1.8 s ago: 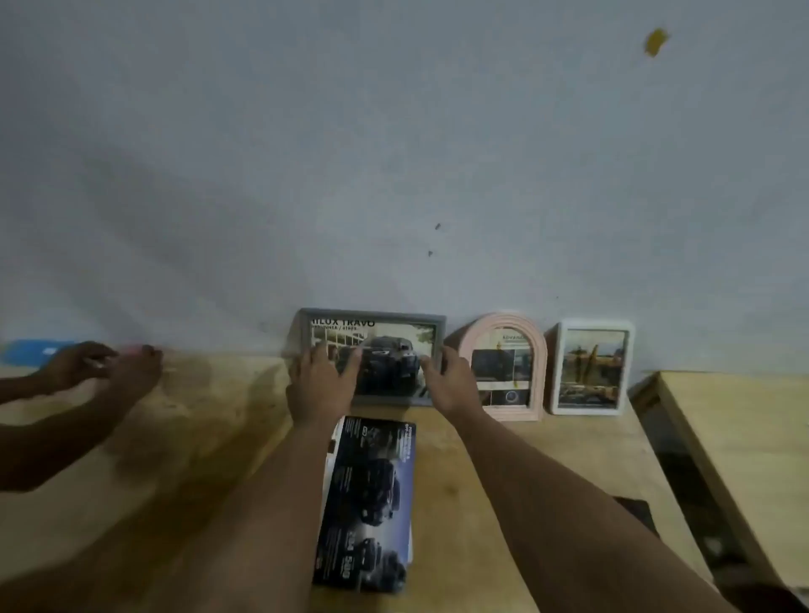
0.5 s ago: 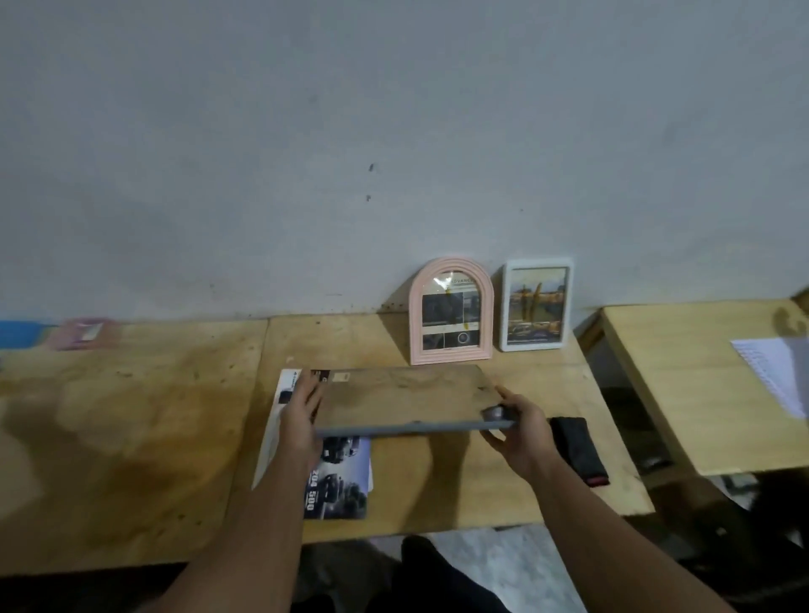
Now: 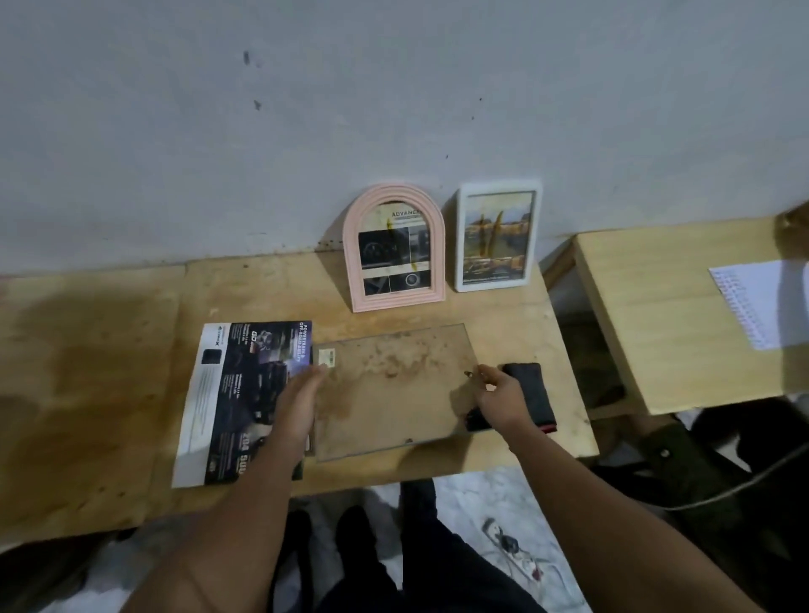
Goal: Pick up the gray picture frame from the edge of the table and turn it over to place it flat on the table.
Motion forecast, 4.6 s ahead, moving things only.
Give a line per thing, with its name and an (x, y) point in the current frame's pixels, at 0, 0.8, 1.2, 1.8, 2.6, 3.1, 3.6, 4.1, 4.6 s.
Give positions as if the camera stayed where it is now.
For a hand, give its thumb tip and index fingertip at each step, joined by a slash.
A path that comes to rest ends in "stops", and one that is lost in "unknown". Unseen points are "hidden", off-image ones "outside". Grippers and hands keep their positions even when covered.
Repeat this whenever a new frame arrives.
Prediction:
gray picture frame: (393, 393) (417, 393) stops
brown backing board: (393, 391) (402, 388) (402, 388) (402, 388) (407, 387) (434, 387) (311, 370) (223, 315) (216, 303)
left hand: (324, 370)/(329, 374) (346, 402)/(329, 397) (342, 402)/(326, 392) (347, 403)/(327, 391) (352, 405)/(329, 392) (352, 388)/(343, 388) (217, 396)/(226, 390) (133, 329)/(125, 327) (191, 330)/(183, 321)
right hand: (477, 387)/(475, 374) (484, 405)/(465, 359) (487, 396)/(456, 357) (484, 403)/(462, 361) (488, 386)/(485, 377) (523, 383)/(512, 369) (390, 364)/(387, 342) (284, 316)/(294, 298) (353, 336)/(345, 325)

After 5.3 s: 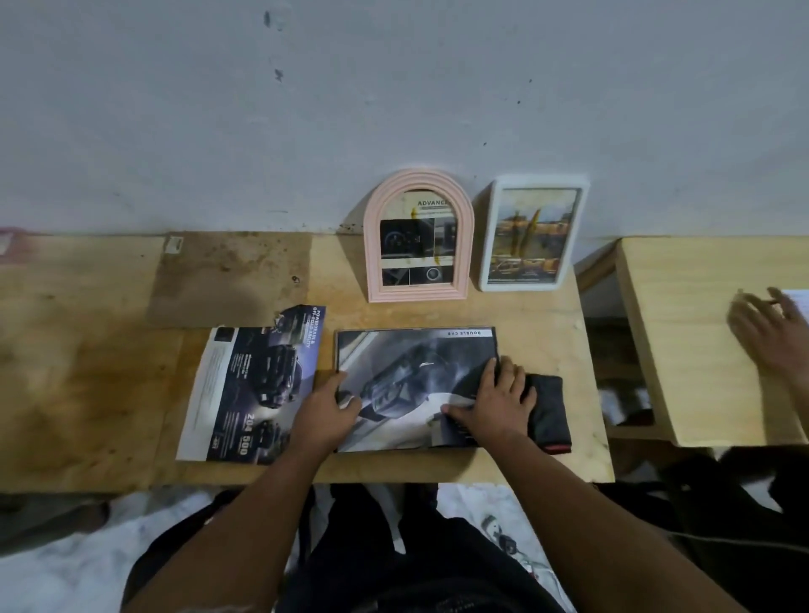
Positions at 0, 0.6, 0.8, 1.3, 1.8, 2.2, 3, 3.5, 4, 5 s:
gray car seat brochure page: (417, 388) (462, 403) (459, 395) (306, 380) (126, 395) (119, 391) (145, 389) stops
purple car advert page with white strip: (252, 389) (252, 389) (252, 389) (252, 389) (252, 389) (252, 389) (265, 397) (339, 363) (425, 352) (421, 386)
left hand: (356, 397)/(345, 374) (363, 392)/(352, 376) (370, 367)/(365, 373) (250, 385)/(257, 388) (116, 443)/(71, 437) (135, 437)/(95, 447) (182, 409)/(145, 380) (221, 360)/(250, 374) (361, 387)/(362, 376) (361, 423)/(354, 394)
right hand: (441, 403)/(495, 359) (504, 389)/(510, 361) (514, 381)/(508, 369) (417, 354)/(415, 350) (255, 338)/(247, 333) (243, 332)/(242, 302) (291, 365)/(301, 332) (379, 346)/(376, 334) (501, 359)/(481, 361) (478, 409)/(489, 374)

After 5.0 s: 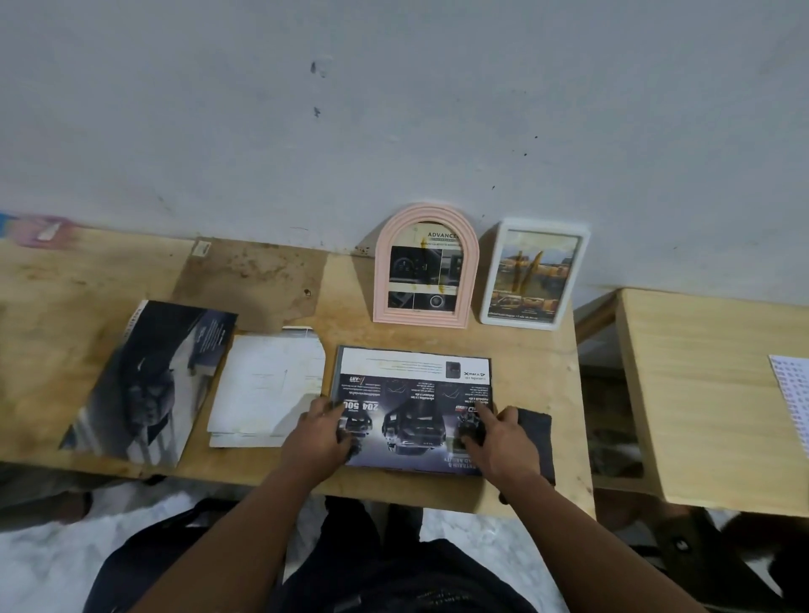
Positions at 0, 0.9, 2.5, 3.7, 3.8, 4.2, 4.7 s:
brown backing board: (250, 284) (249, 284) (360, 381) (409, 410) (410, 411) (403, 407) (403, 408)
purple car advert page with white strip: (413, 409) (420, 440) (420, 440) hidden hidden hidden hidden
left hand: (349, 436)/(346, 407) (245, 384)/(206, 343) (268, 394)/(270, 388) (341, 429)/(334, 405) (344, 430)/(338, 404) (375, 408)/(356, 356) (375, 411)/(370, 354)
right hand: (464, 437)/(479, 404) (290, 295)/(323, 298) (446, 397)/(443, 374) (464, 435)/(494, 410) (461, 437)/(490, 395) (427, 416)/(437, 368) (434, 434)/(438, 370)

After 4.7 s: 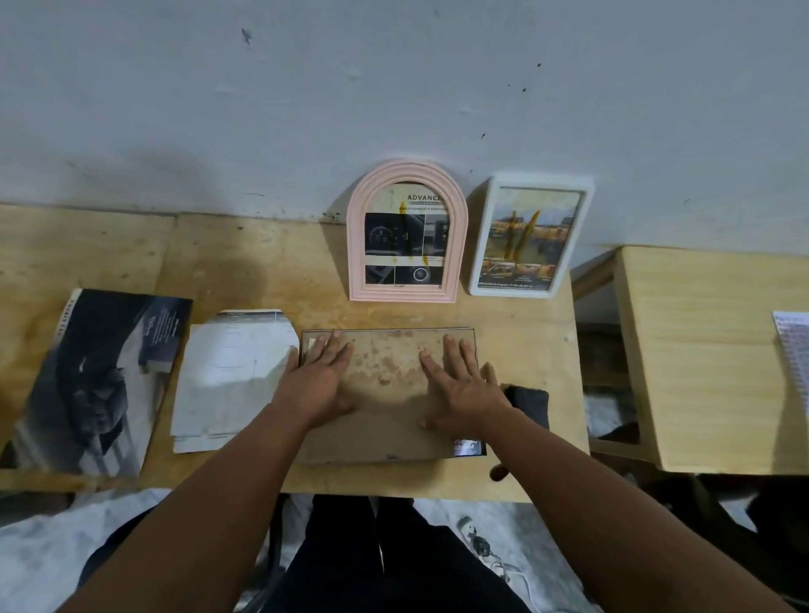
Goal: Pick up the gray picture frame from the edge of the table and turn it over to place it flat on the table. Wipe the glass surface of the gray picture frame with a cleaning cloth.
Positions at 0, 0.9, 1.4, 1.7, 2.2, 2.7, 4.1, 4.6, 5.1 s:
purple car advert page with white strip: hidden hidden hidden hidden hidden (397, 377) (398, 408) (395, 398) (395, 398)
black cleaning cloth: (527, 411) (527, 411) (527, 411) (527, 411) (527, 411) (527, 411) (483, 436) (358, 368) (345, 408)
left hand: (359, 401)/(349, 338) (329, 461)/(320, 405) (337, 448)/(328, 393) (332, 443)/(318, 416) (291, 398)/(311, 396) (284, 368)/(295, 375) (332, 449)/(319, 411) (349, 468)/(312, 390) (342, 470)/(309, 386)
right hand: (424, 422)/(426, 351) (438, 443)/(436, 379) (438, 443)/(437, 380) (461, 414)/(476, 388) (492, 392)/(481, 393) (500, 350)/(489, 357) (491, 459)/(479, 429) (352, 376)/(355, 351) (344, 431)/(344, 410)

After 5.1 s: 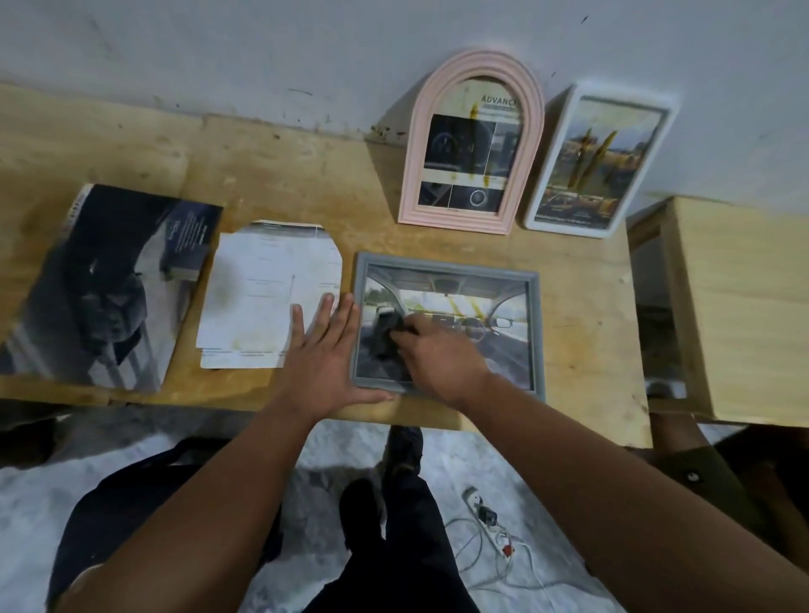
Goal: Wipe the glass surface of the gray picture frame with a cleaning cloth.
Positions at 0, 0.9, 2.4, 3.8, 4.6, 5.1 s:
black cleaning cloth: (389, 336) (413, 301) (424, 328) (446, 342) (454, 361) (460, 340)
left hand: (392, 394)/(353, 307) (402, 378)/(362, 296) stops
right hand: (396, 353)/(393, 334) (423, 299)/(415, 286) (441, 335)/(432, 326) (466, 352)/(452, 340) (477, 368)/(460, 365) (485, 349)/(468, 338)

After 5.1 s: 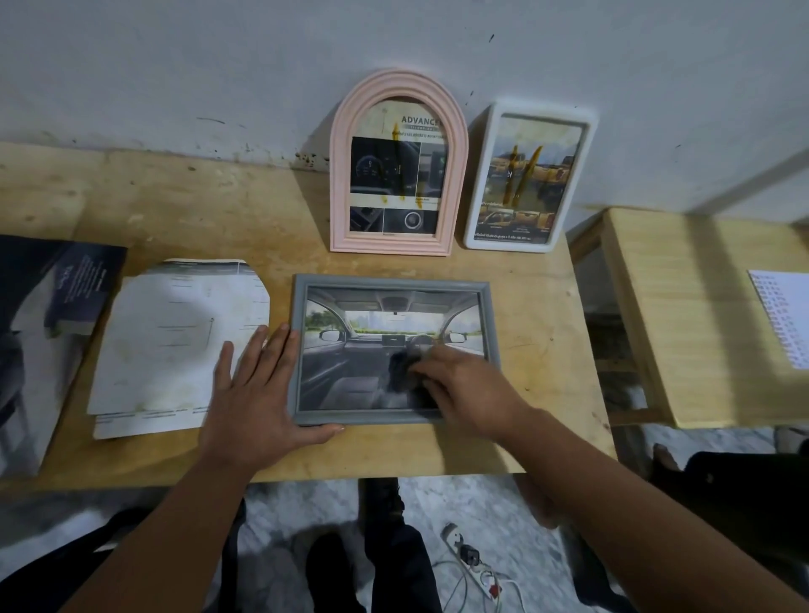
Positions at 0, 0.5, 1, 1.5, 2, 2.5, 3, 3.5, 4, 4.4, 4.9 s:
black cleaning cloth: (406, 373) (424, 347) (442, 351) (442, 368) (307, 394) (336, 376) (430, 319) (429, 312) (311, 376) (339, 317) (448, 336)
right hand: (428, 382)/(411, 371) (439, 360)/(431, 348) (459, 347)/(452, 334) (467, 364)/(460, 343) (316, 428)/(311, 401) (354, 395)/(346, 371) (441, 333)/(438, 318) (446, 315)/(442, 294) (330, 398)/(312, 378) (359, 329)/(350, 316) (464, 342)/(457, 327)

